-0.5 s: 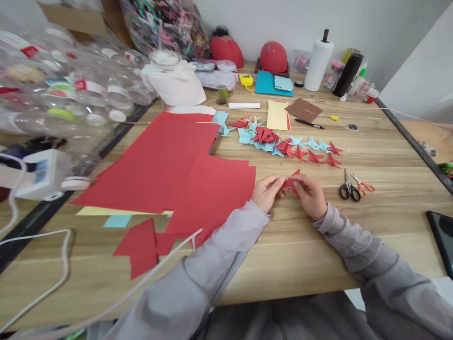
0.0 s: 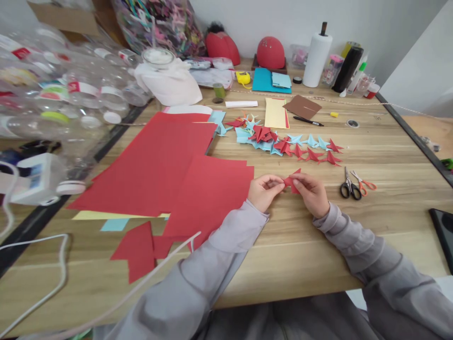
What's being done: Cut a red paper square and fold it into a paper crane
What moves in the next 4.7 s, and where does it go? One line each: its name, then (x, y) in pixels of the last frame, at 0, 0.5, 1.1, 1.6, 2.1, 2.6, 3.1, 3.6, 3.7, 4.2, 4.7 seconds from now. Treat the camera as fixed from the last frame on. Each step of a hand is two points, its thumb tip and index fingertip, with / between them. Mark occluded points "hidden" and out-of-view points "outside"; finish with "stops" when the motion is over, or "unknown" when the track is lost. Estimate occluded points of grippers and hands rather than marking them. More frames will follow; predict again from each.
left hand: (289, 184)/(283, 183) (287, 187)/(284, 181) (286, 185)/(285, 181) (290, 185)/(286, 184) (288, 189)/(293, 187) (289, 189)/(295, 187) (288, 188)/(296, 188) (287, 183)/(287, 183) (287, 181)/(283, 181) (286, 181)/(275, 181) (289, 178)/(285, 180)

